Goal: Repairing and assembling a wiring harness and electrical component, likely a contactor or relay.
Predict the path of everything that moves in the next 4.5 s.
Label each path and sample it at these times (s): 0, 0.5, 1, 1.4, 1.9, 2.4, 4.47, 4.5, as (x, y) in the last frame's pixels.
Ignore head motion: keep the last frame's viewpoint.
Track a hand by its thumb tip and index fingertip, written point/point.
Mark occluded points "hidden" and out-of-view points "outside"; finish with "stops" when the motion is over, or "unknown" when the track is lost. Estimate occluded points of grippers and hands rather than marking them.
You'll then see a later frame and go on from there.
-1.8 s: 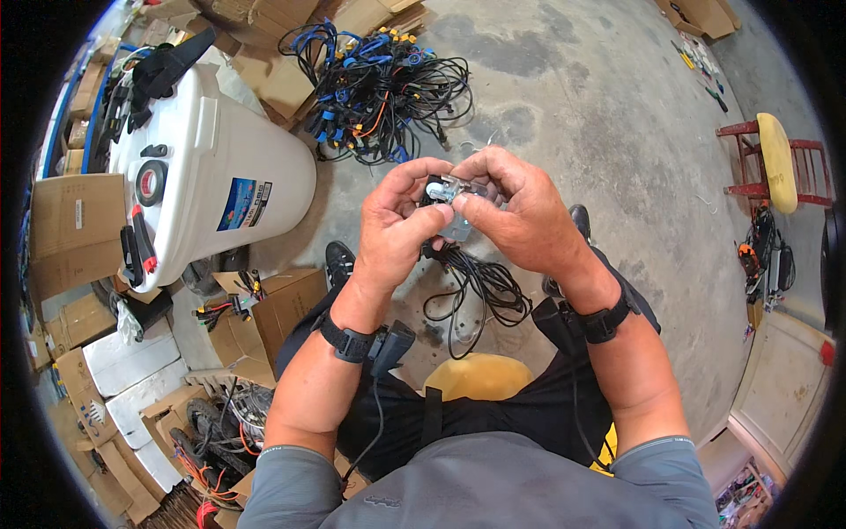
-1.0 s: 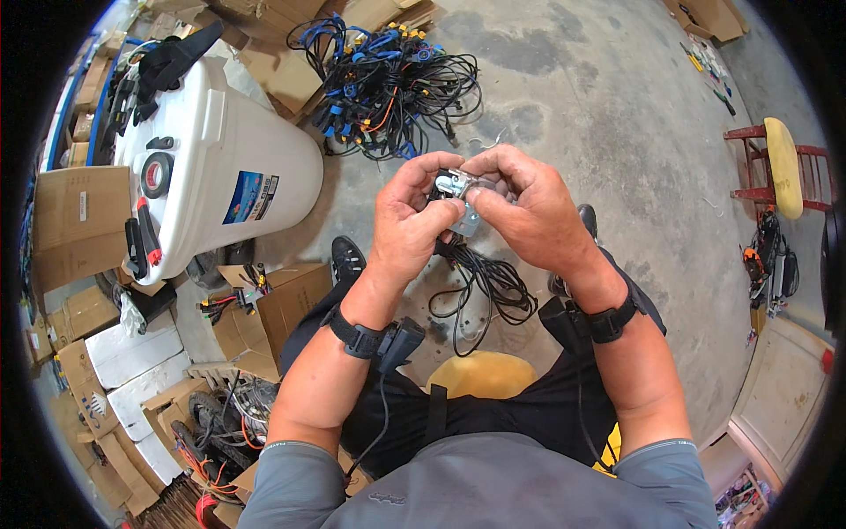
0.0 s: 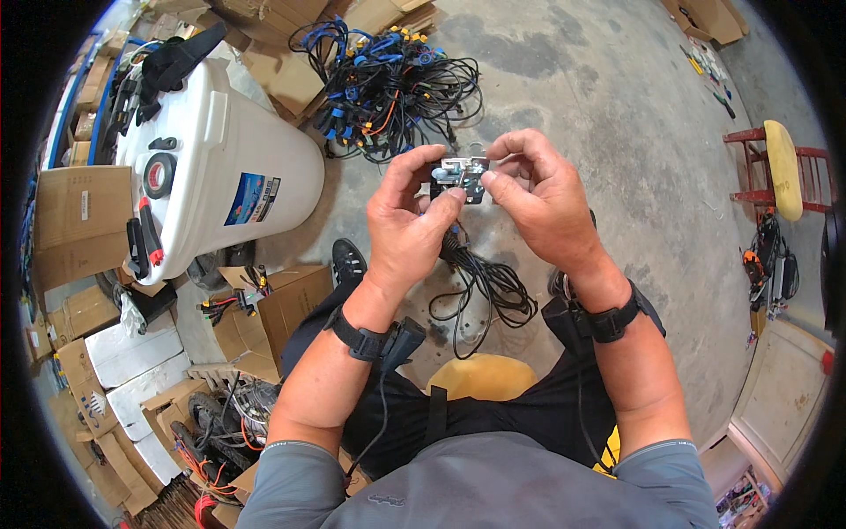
metal latch with black housing and cable: (460, 180) (452, 167) (459, 171) (460, 171) (459, 171) (451, 170) (450, 157) (450, 157)
left hand: (459, 197)/(442, 149) (451, 187)/(438, 146) (449, 191)/(451, 158) (449, 194)/(451, 162) (451, 195)/(451, 166) (437, 180)/(437, 152) (433, 179)/(422, 130) (433, 179)/(422, 130)
right hand: (491, 176)/(489, 158) (479, 184)/(472, 166) (480, 185)/(475, 173) (477, 185)/(477, 178) (477, 183)/(477, 178) (479, 182)/(468, 168) (481, 185)/(484, 155) (481, 185)/(484, 155)

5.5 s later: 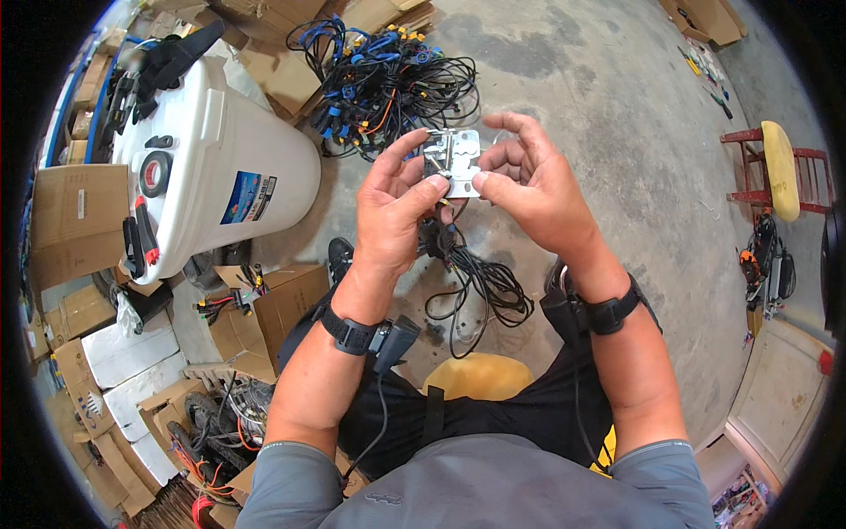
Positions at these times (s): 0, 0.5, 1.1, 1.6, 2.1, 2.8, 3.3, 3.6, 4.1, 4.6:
metal latch with black housing and cable: (452, 163) (461, 174) (461, 176) (462, 176) (461, 177) (464, 186) (457, 193) (452, 196) (450, 199) (453, 181)
left hand: (441, 180)/(427, 133) (443, 185)/(440, 137) (440, 181)/(443, 142) (440, 180)/(445, 144) (437, 178)/(445, 144) (437, 161)/(452, 152) (425, 148)/(456, 163) (422, 147)/(456, 166) (422, 146)/(452, 173) (457, 218)/(454, 157)
right hand: (482, 175)/(480, 137) (477, 201)/(481, 151) (475, 199)/(484, 151) (477, 198)/(485, 160) (474, 201)/(484, 152) (459, 211)/(475, 152) (455, 211)/(472, 147) (451, 213)/(464, 162) (451, 218)/(461, 156) (471, 194)/(465, 145)

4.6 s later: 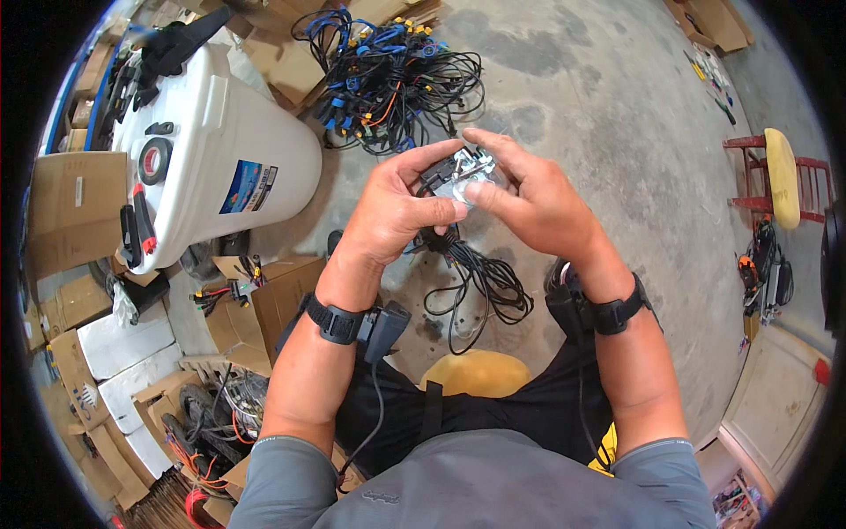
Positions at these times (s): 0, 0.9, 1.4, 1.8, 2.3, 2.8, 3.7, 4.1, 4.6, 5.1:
metal latch with black housing and cable: (461, 175) (480, 187) (452, 165) (449, 178) (451, 178) (453, 177) (456, 158) (462, 161) stops
left hand: (465, 212)/(462, 150) (490, 221)/(484, 164) (469, 191)/(447, 132) (469, 210)/(444, 141) (472, 209)/(450, 140) (473, 206)/(452, 141) (431, 157)/(434, 131) (442, 162)/(442, 134) (443, 167)/(445, 140) (444, 174)/(440, 139)
right hand: (480, 188)/(474, 139) (501, 161)/(479, 149) (468, 240)/(461, 135) (465, 249)/(450, 137) (465, 240)/(450, 142) (466, 236)/(452, 141) (481, 168)/(470, 159) (491, 171)/(484, 170) (491, 174)/(486, 177) (492, 158)/(479, 148)

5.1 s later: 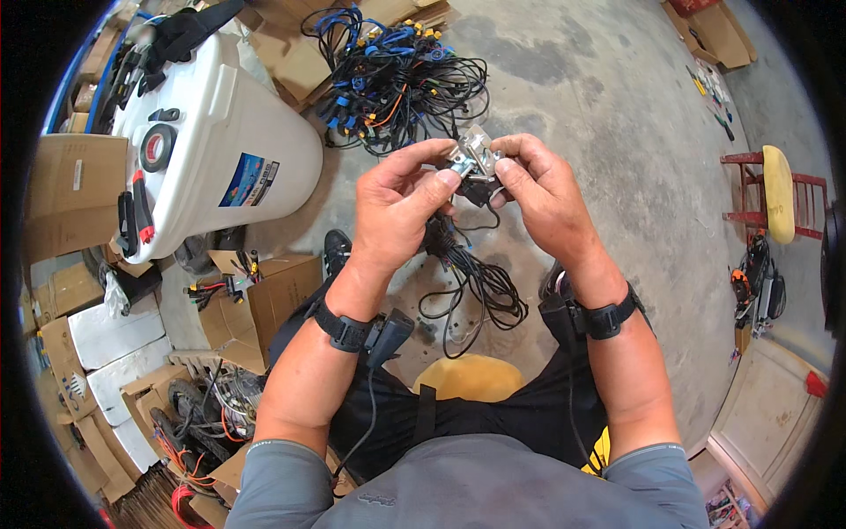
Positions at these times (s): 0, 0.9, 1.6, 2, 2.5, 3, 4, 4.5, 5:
metal latch with black housing and cable: (473, 164) (461, 173) (465, 192) (475, 197) (469, 186) (463, 164) (471, 168) stops
left hand: (452, 177)/(449, 142) (459, 184)/(444, 131) (464, 194)/(460, 146) (480, 210)/(473, 149) (469, 196)/(464, 141) (443, 184)/(439, 133) (439, 182)/(430, 129) (432, 184)/(427, 139) (434, 185)/(433, 147)
right hand: (499, 163)/(486, 154) (490, 172)/(471, 154) (486, 180)/(479, 165) (486, 180)/(489, 178) (483, 173)/(486, 155) (465, 215)/(477, 144) (479, 209)/(486, 140) stops

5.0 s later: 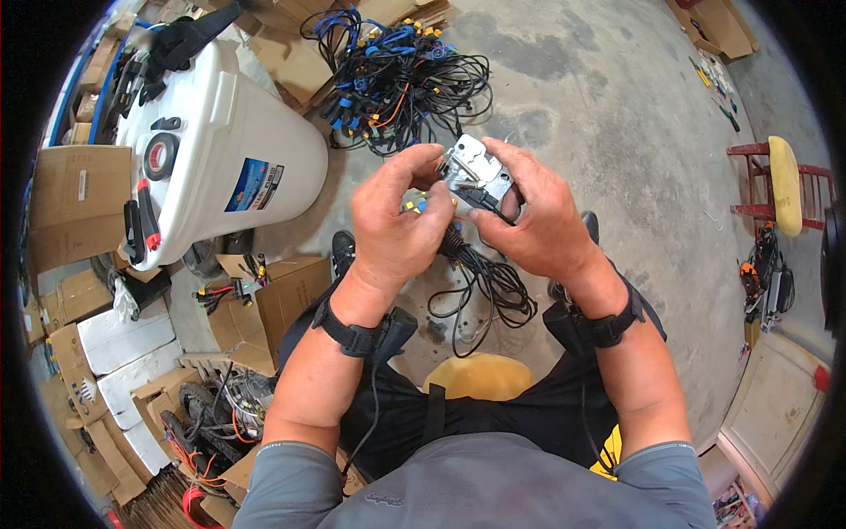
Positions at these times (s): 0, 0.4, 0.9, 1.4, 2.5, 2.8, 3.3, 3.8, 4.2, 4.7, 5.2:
left hand: (439, 185)/(436, 147) (436, 183)/(431, 146) (445, 186)/(439, 139) (449, 187)/(440, 140) (446, 184)/(446, 171) (444, 183)/(444, 173) (445, 186)/(444, 176) (448, 192)/(450, 177) (445, 190)/(444, 163) (437, 185)/(438, 153) (438, 181)/(437, 150)

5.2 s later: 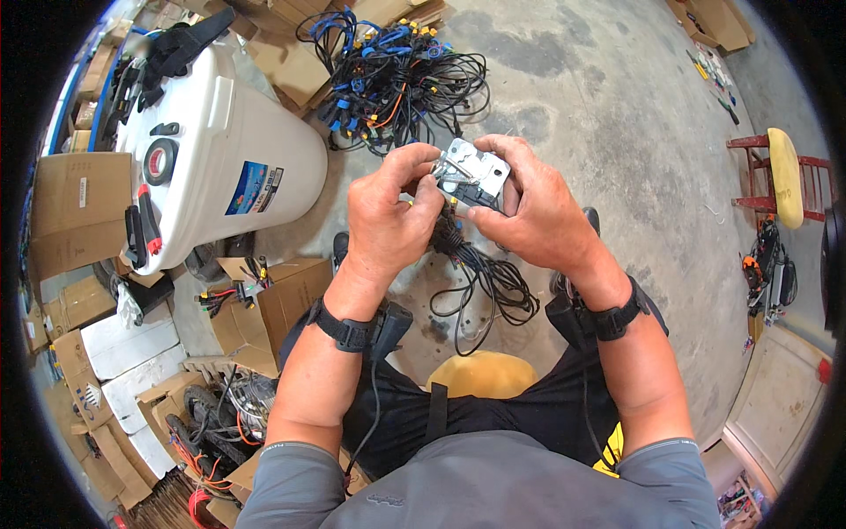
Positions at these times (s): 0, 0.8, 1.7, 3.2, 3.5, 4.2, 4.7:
metal latch with black housing and cable: (471, 175) (472, 173) (454, 324) (451, 376) (445, 376) (448, 371) (457, 376)
left hand: (434, 181)/(432, 150) (429, 179)/(431, 147) (417, 334)/(417, 307) (455, 400)/(428, 360) (452, 396)/(423, 360) (458, 399)/(437, 372) (450, 397)/(442, 370)
right hand: (480, 203)/(482, 135) (482, 208)/(482, 139) (470, 358)/(459, 290) (463, 399)/(452, 342) (461, 394)/(447, 349) (468, 386)/(461, 343) (469, 385)/(457, 348)

